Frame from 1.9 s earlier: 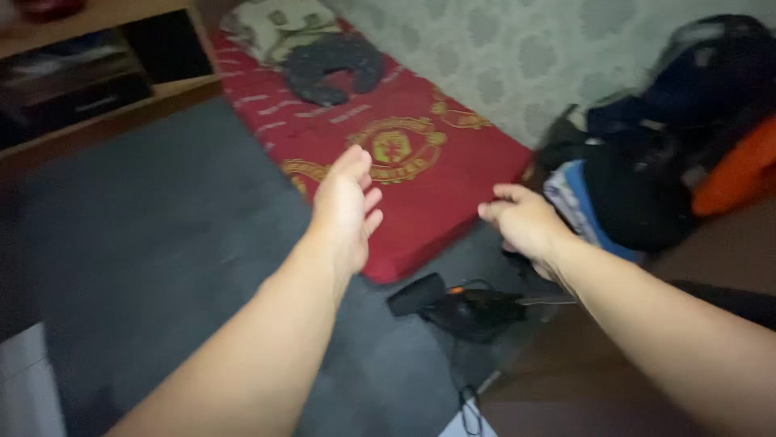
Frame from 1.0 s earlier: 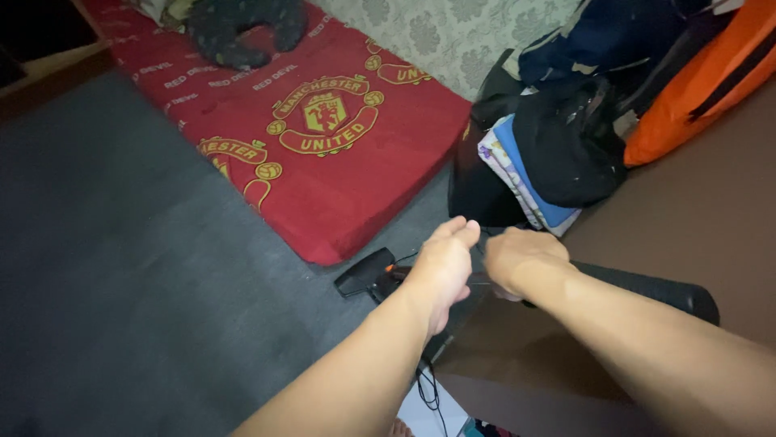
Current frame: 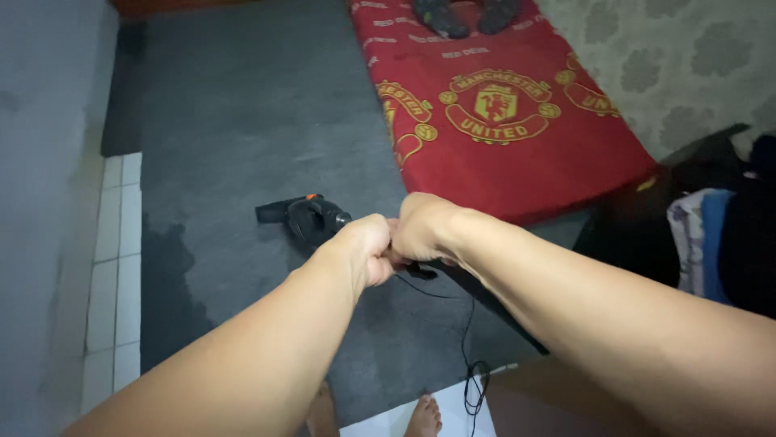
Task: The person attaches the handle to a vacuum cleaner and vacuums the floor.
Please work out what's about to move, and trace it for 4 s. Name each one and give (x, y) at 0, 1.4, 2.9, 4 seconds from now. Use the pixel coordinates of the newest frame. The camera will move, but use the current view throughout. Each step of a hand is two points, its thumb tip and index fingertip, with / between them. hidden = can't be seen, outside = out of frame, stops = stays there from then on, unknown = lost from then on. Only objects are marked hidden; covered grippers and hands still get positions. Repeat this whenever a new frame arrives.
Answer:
black corded stick vacuum cleaner: (325, 223) (279, 145) (200, 21) outside
left hand: (400, 225)/(421, 222) (345, 158)/(358, 172) outside/(229, 29) outside
right hand: (392, 261)/(412, 247) (322, 176)/(342, 169) (245, 54)/(241, 35) (194, 28)/(201, 22)

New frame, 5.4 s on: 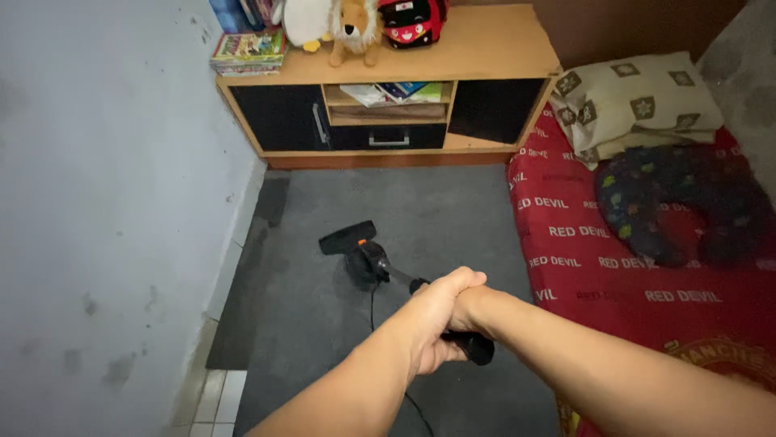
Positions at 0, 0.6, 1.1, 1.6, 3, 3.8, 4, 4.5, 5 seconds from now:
black corded stick vacuum cleaner: (373, 265) (336, 229) (313, 200) (318, 200) (362, 264) (308, 214) (291, 224) (265, 262) (291, 244)
left hand: (478, 273)/(473, 295) (409, 234)/(407, 242) (363, 200)/(370, 214) (371, 189)/(384, 215) (427, 373)/(388, 284) (346, 287)/(334, 248) (324, 310)/(312, 270) (236, 369)/(247, 297) (283, 351)/(285, 285)
right hand: (438, 338)/(435, 326) (377, 275)/(371, 248) (342, 235)/(344, 220) (350, 221)/(352, 231) (396, 302)/(400, 278) (323, 245)/(347, 223) (303, 265)/(328, 241) (236, 303)/(285, 288) (283, 299)/(304, 258)

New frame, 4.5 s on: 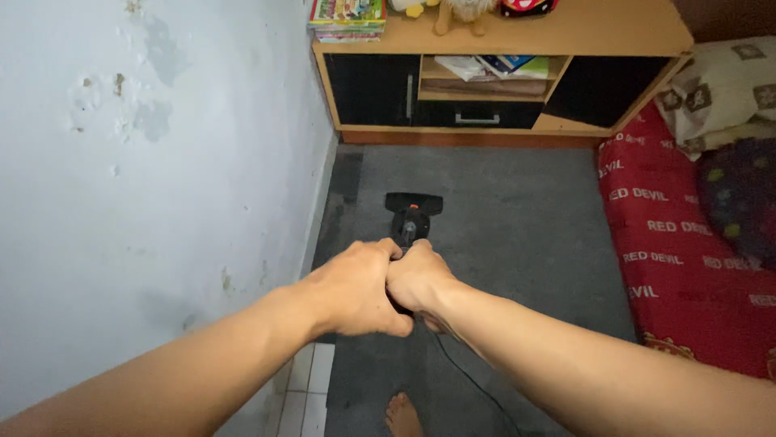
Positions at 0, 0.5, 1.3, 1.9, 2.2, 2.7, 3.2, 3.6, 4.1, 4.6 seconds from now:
black corded stick vacuum cleaner: (410, 227) (419, 212) (440, 169) (486, 208) (510, 233) (469, 205) (427, 167) (412, 151) (451, 162) (533, 207)
left hand: (401, 328)/(393, 260) (423, 316)/(416, 252) (474, 257)/(460, 213) (586, 307)/(585, 221) (644, 327)/(666, 254) (569, 268)/(588, 200) (496, 217)/(512, 146) (486, 211)/(498, 144) (552, 219)/(551, 163) (681, 287)/(636, 232)
right hand: (379, 265)/(414, 255) (404, 266)/(420, 228) (456, 228)/(463, 190) (548, 275)/(542, 245) (607, 315)/(592, 260) (556, 267)/(536, 228) (486, 202)/(485, 171) (463, 195)/(462, 164) (542, 202)/(547, 211) (650, 261)/(642, 246)

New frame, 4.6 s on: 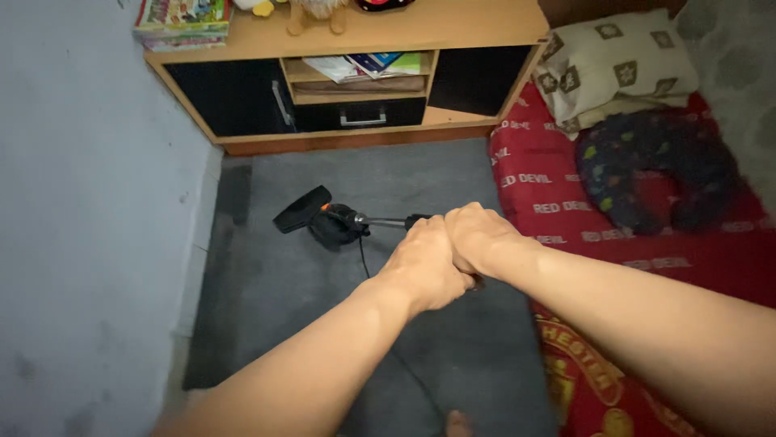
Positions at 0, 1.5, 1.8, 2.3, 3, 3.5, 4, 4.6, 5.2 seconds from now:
black corded stick vacuum cleaner: (344, 225) (271, 205) (307, 217) (442, 267) (437, 244) (407, 231) (413, 251) (425, 225) (450, 184)
left hand: (476, 288)/(443, 234) (342, 275)/(325, 226) (404, 289)/(369, 236) (593, 357)/(518, 290) (504, 353)/(476, 279) (451, 313)/(439, 269) (437, 357)/(434, 314) (482, 326)/(468, 282) (504, 249)/(487, 235)
right hand: (464, 260)/(460, 243) (328, 219)/(320, 233) (372, 234)/(370, 255) (523, 276)/(514, 292) (465, 273)/(458, 250) (437, 291)/(437, 244) (436, 332)/(449, 266) (462, 304)/(471, 242) (491, 243)/(487, 188)

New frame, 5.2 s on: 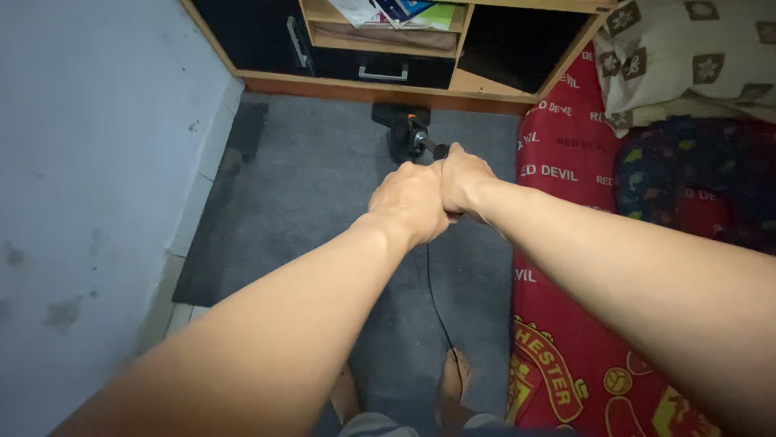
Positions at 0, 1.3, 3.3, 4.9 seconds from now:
black corded stick vacuum cleaner: (412, 138) (289, 210) (326, 155) (407, 119)
left hand: (447, 215)/(434, 199) (211, 330)/(226, 294) (271, 247)/(285, 192) (377, 197)/(362, 153)
right hand: (449, 212)/(461, 154) (233, 255)/(275, 236) (275, 193)/(289, 194) (360, 142)/(401, 137)

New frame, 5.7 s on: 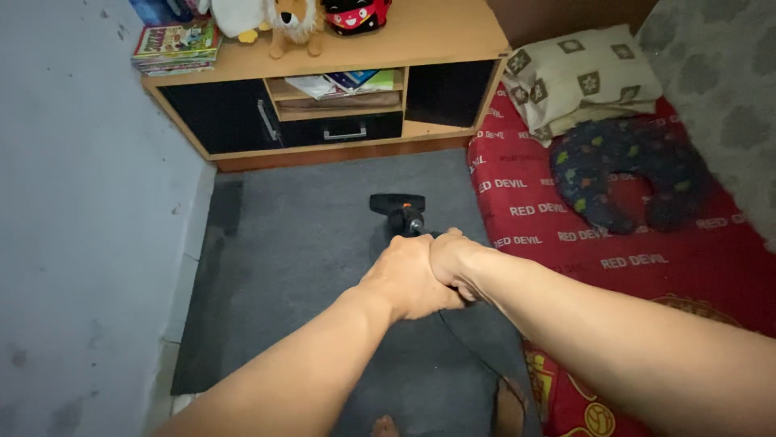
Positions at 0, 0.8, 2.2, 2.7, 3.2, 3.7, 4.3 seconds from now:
black corded stick vacuum cleaner: (409, 222) (455, 204) (607, 342) (561, 374) (530, 258) (525, 236) (485, 235)
left hand: (466, 304)/(440, 267) (531, 267)/(507, 242) outside/(692, 398) outside/(615, 426) (612, 389)/(565, 266) (580, 327)/(524, 225) (546, 339)/(472, 233)
right hand: (431, 267)/(458, 244) (508, 264)/(497, 203) (670, 424)/(631, 342) (585, 376)/(580, 359) (530, 320)/(516, 287) (538, 294)/(561, 227) (494, 309)/(520, 242)

